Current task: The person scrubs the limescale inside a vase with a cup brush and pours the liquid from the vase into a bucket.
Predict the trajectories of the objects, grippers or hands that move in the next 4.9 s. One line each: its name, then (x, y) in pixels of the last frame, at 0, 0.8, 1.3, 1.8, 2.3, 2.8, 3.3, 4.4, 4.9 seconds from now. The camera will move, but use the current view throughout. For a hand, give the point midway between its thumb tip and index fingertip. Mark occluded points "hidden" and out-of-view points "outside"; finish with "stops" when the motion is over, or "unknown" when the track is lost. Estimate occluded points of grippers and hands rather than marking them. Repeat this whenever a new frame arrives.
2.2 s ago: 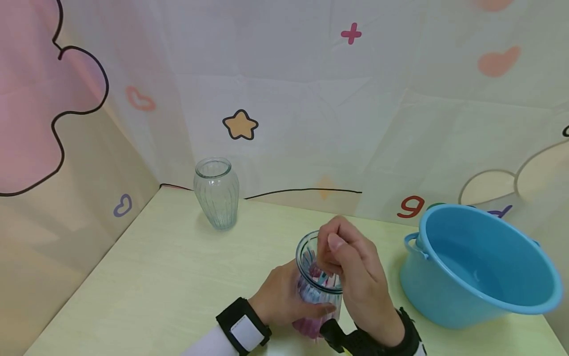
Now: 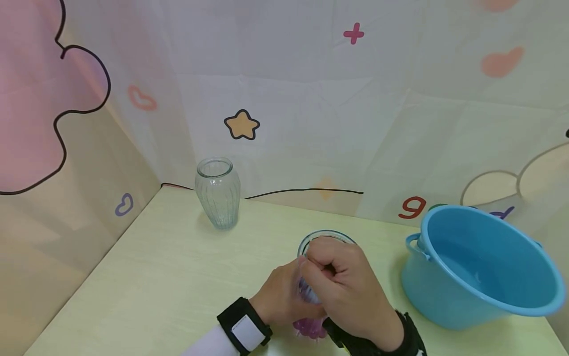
cup brush with white sponge head: (310, 290) (320, 278) (328, 281) (320, 290) (319, 290) (324, 285) (332, 279) (318, 289) (331, 273)
right hand: (319, 265) (328, 256) (328, 249) (318, 250) (317, 250) (323, 246) (333, 249) (315, 253) (335, 247)

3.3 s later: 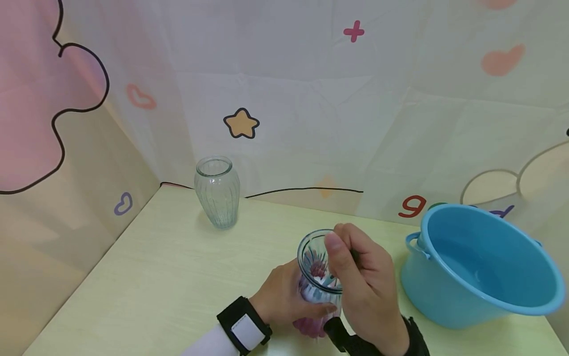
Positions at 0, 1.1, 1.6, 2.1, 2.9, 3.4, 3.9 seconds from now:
cup brush with white sponge head: (333, 279) (318, 288) (331, 273) (337, 258) (347, 248) (352, 250) (354, 254)
right hand: (333, 248) (315, 252) (335, 247) (339, 224) (356, 207) (369, 206) (380, 214)

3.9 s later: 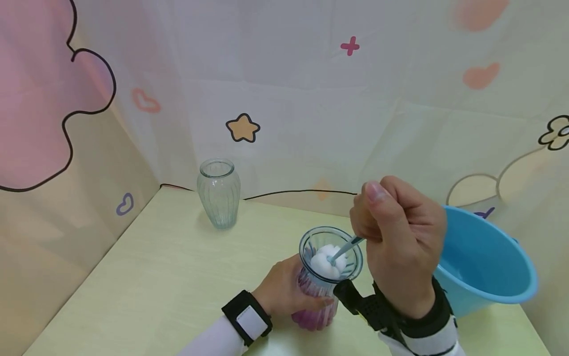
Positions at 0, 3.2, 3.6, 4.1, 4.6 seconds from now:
cup brush with white sponge head: (353, 242) (422, 262) (395, 251) (384, 240) (379, 238)
right hand: (375, 208) (452, 261) (413, 241) (394, 236) (387, 236)

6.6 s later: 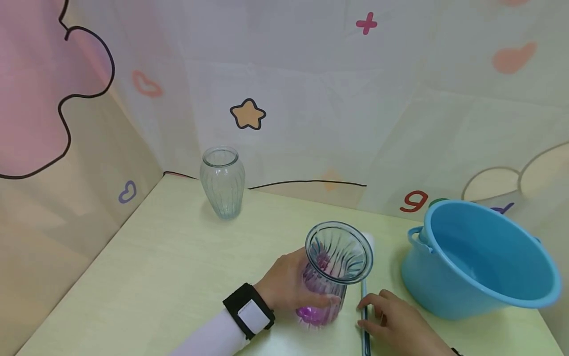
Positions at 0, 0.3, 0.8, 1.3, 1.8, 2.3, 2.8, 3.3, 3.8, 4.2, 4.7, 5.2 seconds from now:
cup brush with white sponge head: (365, 297) (373, 296) (386, 291) stops
right hand: (356, 309) (366, 313) (385, 310) (372, 290) (338, 258) (321, 257) stops

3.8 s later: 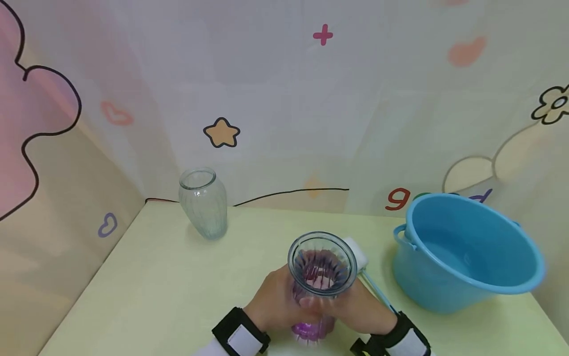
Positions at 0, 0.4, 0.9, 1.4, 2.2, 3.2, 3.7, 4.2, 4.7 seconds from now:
purple and blue glass vase: (317, 286) (317, 286) (317, 286) (317, 285) (320, 281) (369, 252) (384, 244) (391, 233) (397, 229)
left hand: (322, 282) (322, 284) (323, 282) (323, 283) (321, 280) (320, 261) (332, 257) (345, 243) (361, 229)
right hand: (307, 270) (307, 270) (307, 268) (308, 269) (310, 261) (387, 221) (406, 210) (416, 208) (411, 211)

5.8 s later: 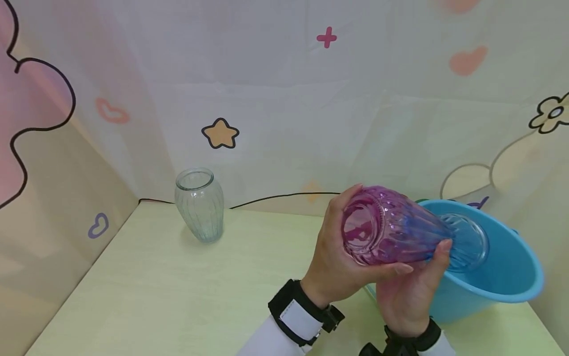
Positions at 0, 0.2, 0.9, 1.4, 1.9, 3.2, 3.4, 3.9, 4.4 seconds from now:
purple and blue glass vase: (407, 231) (409, 232) (410, 232) (410, 232) (412, 232) (428, 233) (425, 232) (384, 240) (322, 259)
left hand: (380, 226) (382, 229) (382, 229) (381, 227) (382, 228) (377, 230) (367, 232) (331, 250) (300, 272)
right hand: (425, 219) (425, 219) (427, 220) (427, 220) (429, 220) (433, 219) (429, 216) (384, 223) (314, 253)

